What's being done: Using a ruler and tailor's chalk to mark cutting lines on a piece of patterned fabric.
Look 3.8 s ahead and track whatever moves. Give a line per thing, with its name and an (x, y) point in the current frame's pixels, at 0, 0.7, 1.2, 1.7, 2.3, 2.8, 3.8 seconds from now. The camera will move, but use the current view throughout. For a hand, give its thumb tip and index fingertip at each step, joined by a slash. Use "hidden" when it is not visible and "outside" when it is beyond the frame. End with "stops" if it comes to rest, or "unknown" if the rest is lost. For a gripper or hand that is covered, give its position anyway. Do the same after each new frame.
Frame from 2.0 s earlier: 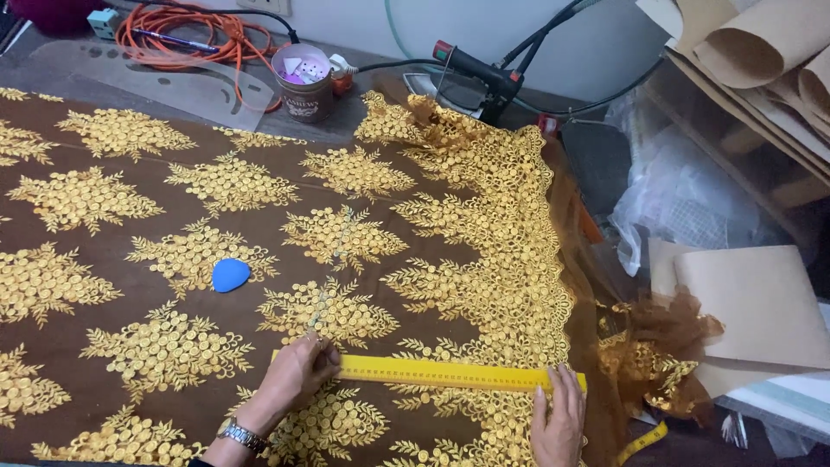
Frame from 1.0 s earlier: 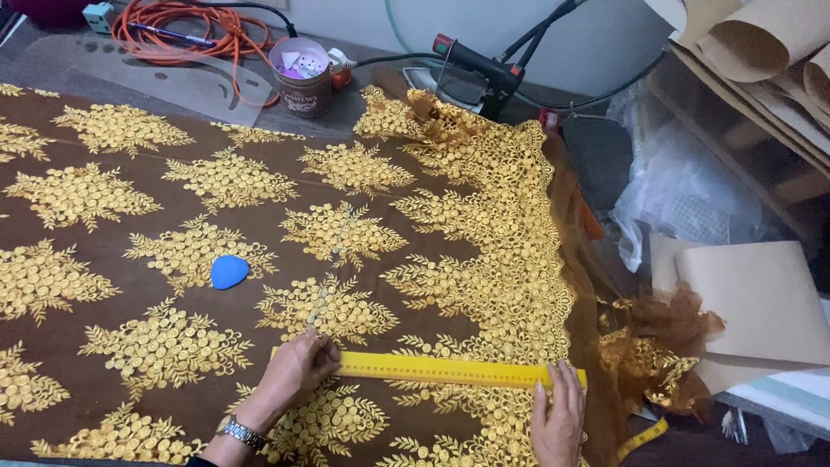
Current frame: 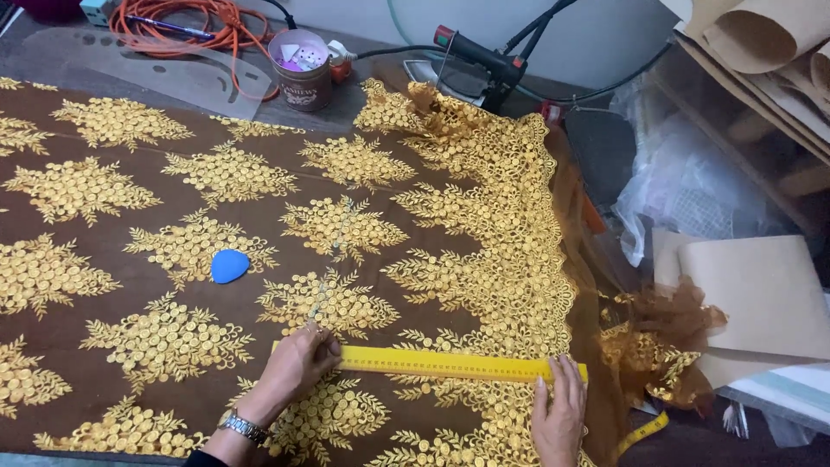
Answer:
left hand: (339, 358)/(332, 353) (340, 360)/(333, 355) (332, 307)/(328, 285) (354, 203)/(341, 175) (370, 188)/(359, 163) stops
right hand: (541, 381)/(553, 357) (541, 382)/(553, 358) (523, 340)/(536, 314) (417, 227)/(426, 205) (498, 199)/(507, 186) (545, 187)/(552, 171) (508, 212)/(508, 194)

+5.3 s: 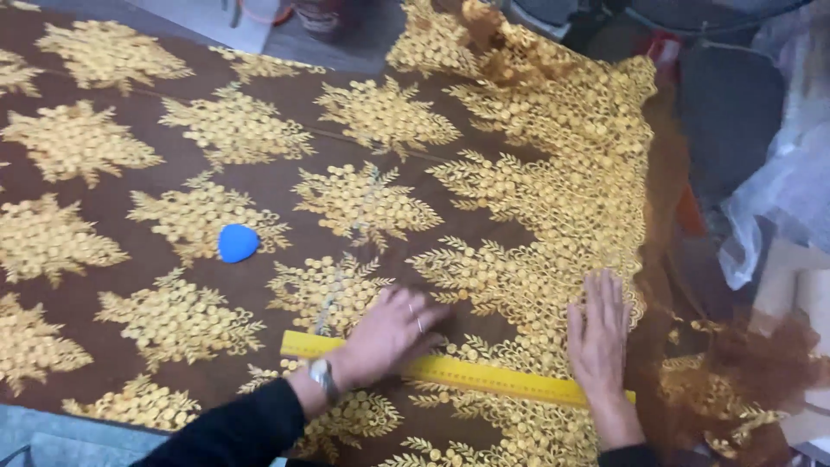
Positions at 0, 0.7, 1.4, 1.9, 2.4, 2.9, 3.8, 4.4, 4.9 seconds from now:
long yellow ruler: (451, 372) (438, 378) (232, 398) (138, 262) outside (12, 322) (49, 309) (88, 340) (65, 368)
blue tailor's chalk: (237, 243) (237, 243) (237, 243) (237, 243) (241, 241) (263, 241) (356, 321) (364, 399) (327, 427)
left hand: (420, 333)/(443, 306) (425, 374)/(416, 356) (326, 369)/(314, 353) (130, 258)/(138, 248) (54, 262)/(72, 241) (52, 273)/(69, 256) (146, 286)/(163, 268) (203, 362)/(221, 347) (177, 386)/(208, 374)
right hand: (572, 306)/(589, 274) (554, 362)/(555, 336) (435, 290)/(435, 303) (367, 313)/(386, 281) (238, 255)/(265, 234) (262, 244)/(288, 226) (365, 320)/(378, 318) (367, 402)/(380, 398) (329, 427)/(341, 417)

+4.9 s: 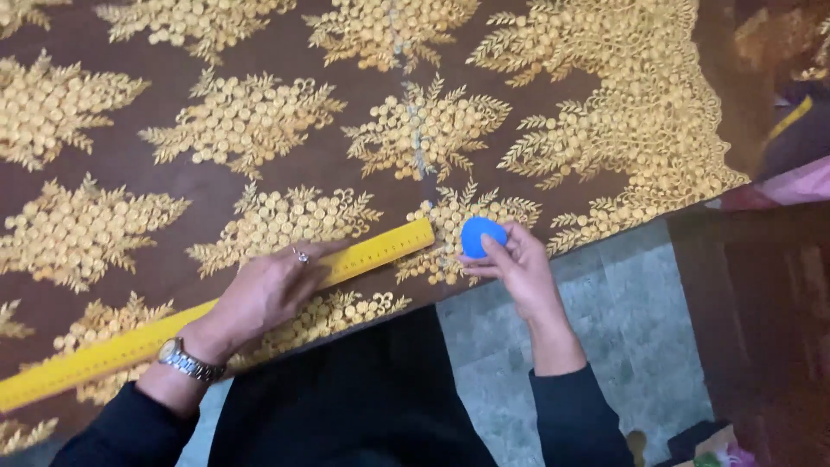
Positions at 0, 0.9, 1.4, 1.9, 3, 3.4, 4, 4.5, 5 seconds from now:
long yellow ruler: (214, 315) (119, 302) (122, 301) (124, 304) (213, 331) (215, 330) (209, 336) (220, 307) (220, 311)
blue tailor's chalk: (482, 237) (379, 247) (308, 285) (394, 298) (466, 287) (462, 287) (463, 304) (473, 276) (466, 273)
left hand: (332, 269)/(351, 248) (245, 241)/(214, 211) (235, 241)/(211, 222) (248, 253)/(231, 220) (349, 303)/(369, 282) (351, 300)/(370, 281) (357, 300)/(375, 282) (352, 282)/(367, 267) (358, 286)/(374, 270)
right hand: (483, 237)/(484, 230) (383, 243)/(383, 232) (307, 282)/(311, 274) (399, 293)/(402, 279) (466, 291)/(470, 291) (464, 292)/(470, 292) (463, 310)/(469, 312) (471, 283)/(476, 281) (467, 279)/(472, 279)

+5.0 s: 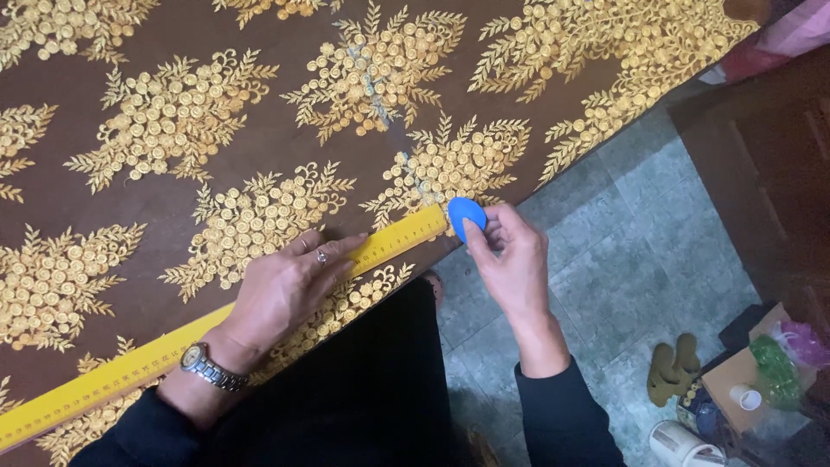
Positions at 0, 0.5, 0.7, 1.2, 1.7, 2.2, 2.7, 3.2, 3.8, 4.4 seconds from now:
long yellow ruler: (207, 332) (187, 342) (171, 323) (166, 282) (170, 274) (153, 284) (167, 271) (172, 270) (137, 258) (115, 220)
blue tailor's chalk: (467, 219) (455, 216) (476, 239) (440, 169) (436, 169) (442, 189) (435, 154) (431, 155) (446, 167) (436, 117)
left hand: (353, 265)/(366, 244) (349, 260)/(358, 247) (331, 249)/(339, 232) (318, 214)/(330, 193) (323, 213)/(322, 204) (312, 218)/(319, 209) (311, 203)/(316, 195) (318, 200)/(324, 184) (296, 180)/(309, 169) (240, 135)/(253, 115)
right hand: (470, 225)/(476, 225) (457, 228)/(464, 227) (477, 244)/(482, 245) (441, 176)/(449, 171) (441, 175)/(447, 175) (442, 197)/(448, 192) (439, 159)/(445, 157) (435, 159)/(440, 157) (445, 171)/(452, 168) (436, 124)/(443, 119)

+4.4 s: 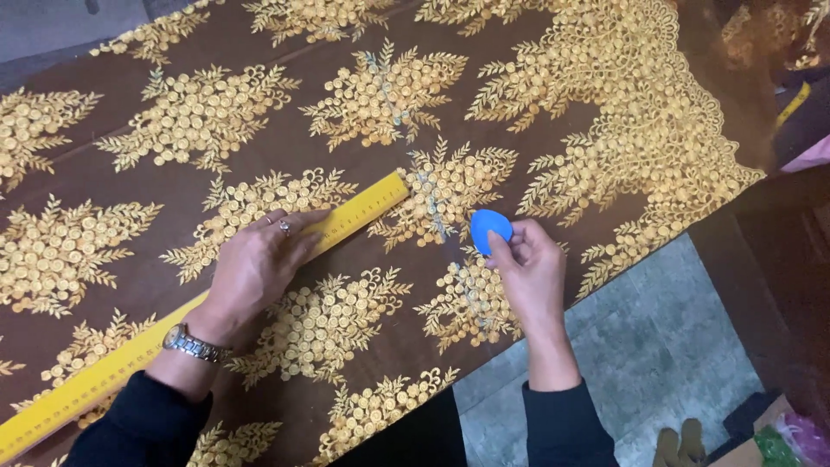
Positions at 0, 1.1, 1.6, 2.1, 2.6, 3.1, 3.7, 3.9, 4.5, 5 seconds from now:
long yellow ruler: (207, 310) (224, 324) (227, 326) (231, 324) (224, 326) (209, 314) (222, 301) (219, 300) (190, 304) (185, 252)
blue tailor's chalk: (490, 232) (484, 218) (463, 221) (455, 228) (450, 232) (468, 228) (446, 209) (445, 208) (453, 234) (432, 164)
left hand: (320, 236)/(332, 218) (355, 262)/(352, 254) (352, 268)/(352, 259) (352, 267)/(354, 254) (354, 267)/(359, 256) (331, 242)/(337, 238) (349, 240)/(342, 241) (352, 241)/(344, 245) (340, 240)/(344, 237) (325, 199)/(328, 186)
right hand: (491, 239)/(496, 234) (486, 225)/(488, 222) (464, 227)/(468, 227) (456, 235)/(460, 234) (454, 237)/(459, 236) (471, 232)/(473, 231) (448, 213)/(453, 212) (449, 213)/(453, 211) (456, 234)/(460, 230) (434, 168)/(440, 168)

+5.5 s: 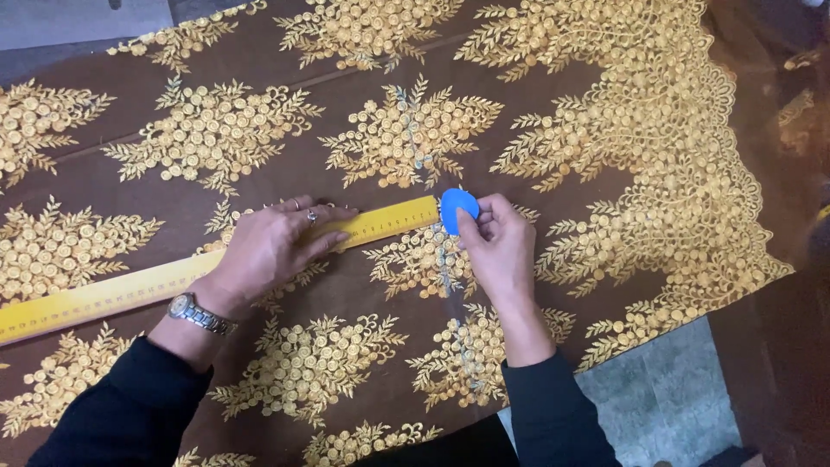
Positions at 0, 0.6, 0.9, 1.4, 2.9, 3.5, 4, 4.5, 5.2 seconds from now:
long yellow ruler: (202, 272) (194, 275) (193, 263) (201, 258) (188, 213) (197, 199) (187, 203) (182, 191) (186, 190)
blue tailor's chalk: (459, 210) (452, 209) (468, 225) (460, 194) (476, 159) (447, 144) (440, 146) (462, 126) (435, 125)
left hand: (353, 239)/(355, 222) (349, 241)/(353, 225) (338, 223)/(344, 211) (346, 217)/(345, 209) (328, 163)/(330, 156) (336, 165)/(332, 159) (332, 169)/(329, 164) (310, 142)/(314, 133) (322, 151)/(322, 146)
right hand: (460, 215)/(464, 217) (455, 213)/(461, 217) (471, 229)/(475, 229) (462, 199)/(467, 201) (477, 164)/(484, 164) (450, 150)/(457, 152) (442, 148)/(450, 151) (463, 131)/(470, 132) (439, 130)/(444, 133)

